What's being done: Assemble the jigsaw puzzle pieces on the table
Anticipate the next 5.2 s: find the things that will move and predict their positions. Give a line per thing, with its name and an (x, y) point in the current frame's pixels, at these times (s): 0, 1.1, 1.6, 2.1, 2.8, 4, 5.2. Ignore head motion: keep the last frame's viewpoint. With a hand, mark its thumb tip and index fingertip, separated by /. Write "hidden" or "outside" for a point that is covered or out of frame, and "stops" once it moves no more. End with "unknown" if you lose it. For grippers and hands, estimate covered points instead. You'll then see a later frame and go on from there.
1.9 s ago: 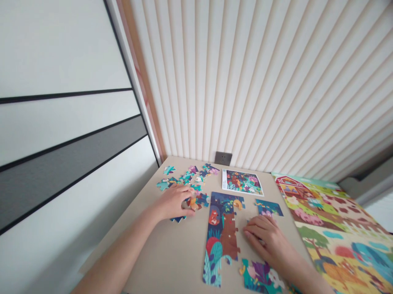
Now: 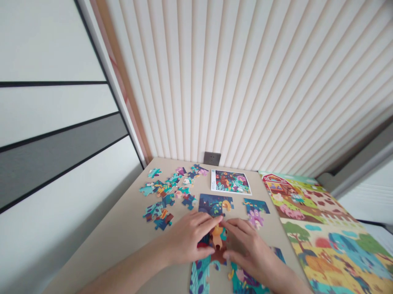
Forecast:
orange and teal puzzle piece: (217, 237) (233, 230) (233, 230) (234, 237) (234, 246) (234, 228) (234, 230)
left hand: (213, 252)/(225, 219) (208, 245)/(214, 234) stops
right hand: (228, 252)/(221, 225) (240, 240)/(232, 224) (239, 240)/(232, 228) (240, 248)/(233, 234) (241, 256)/(232, 243) (239, 237)/(233, 223) (238, 238)/(232, 224)

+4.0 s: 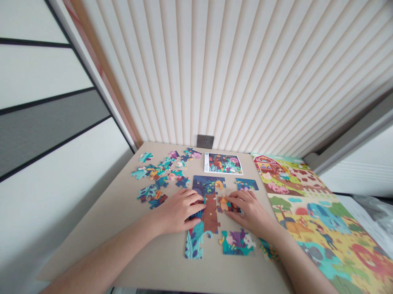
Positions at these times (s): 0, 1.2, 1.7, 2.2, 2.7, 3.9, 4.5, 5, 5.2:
orange and teal puzzle piece: (225, 204) (225, 205) (210, 218) (178, 177) (166, 180) hidden (169, 179) stops
navy puzzle piece with orange patches: (158, 199) (158, 199) (158, 199) (158, 199) (158, 199) (190, 195) (223, 205) stops
left hand: (200, 219)/(207, 209) (200, 220)/(206, 209) (211, 233)/(213, 205) (177, 187)/(180, 172) (165, 187)/(171, 173) (187, 192)/(184, 189) (198, 206)/(203, 203) (198, 210)/(202, 205) (198, 210)/(202, 206)
right hand: (229, 211)/(224, 200) (229, 212)/(223, 201) (217, 227)/(211, 209) (227, 212)/(219, 201) (229, 210)/(220, 205) (226, 212)/(217, 203) (230, 203)/(224, 193) (227, 206)/(221, 201) (226, 205)/(222, 200)

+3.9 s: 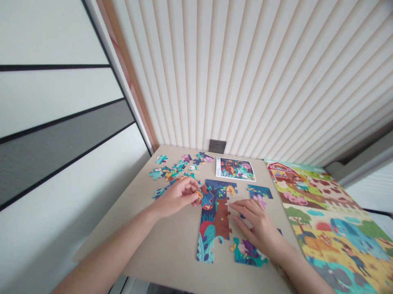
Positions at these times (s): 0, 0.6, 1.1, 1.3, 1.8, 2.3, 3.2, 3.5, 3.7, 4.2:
navy puzzle piece with orange patches: (203, 198) (236, 211) (235, 212) (235, 212) (234, 211) (234, 211) (237, 212) stops
left hand: (200, 195)/(197, 192) (210, 210)/(215, 207) (210, 213)/(214, 209) (210, 214)/(213, 210) (210, 213)/(214, 210) (210, 214)/(214, 209) (226, 234)/(238, 221) stops
right hand: (238, 218)/(229, 208) (242, 210)/(236, 199) (239, 212)/(233, 207) (238, 211)/(233, 206) (236, 211)/(234, 204) (235, 211)/(234, 207) (246, 219)/(240, 203) (247, 217)/(241, 206) (249, 217)/(242, 207) (257, 210)/(249, 202)

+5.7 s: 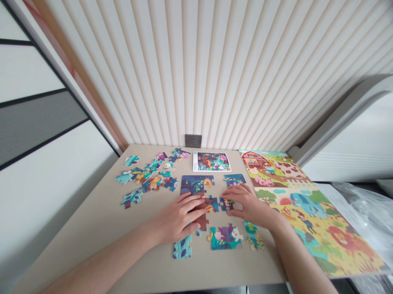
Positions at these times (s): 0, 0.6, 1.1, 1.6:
left hand: (199, 226)/(209, 212) (186, 209)/(192, 199) (180, 198)/(185, 193) (180, 199)/(186, 193)

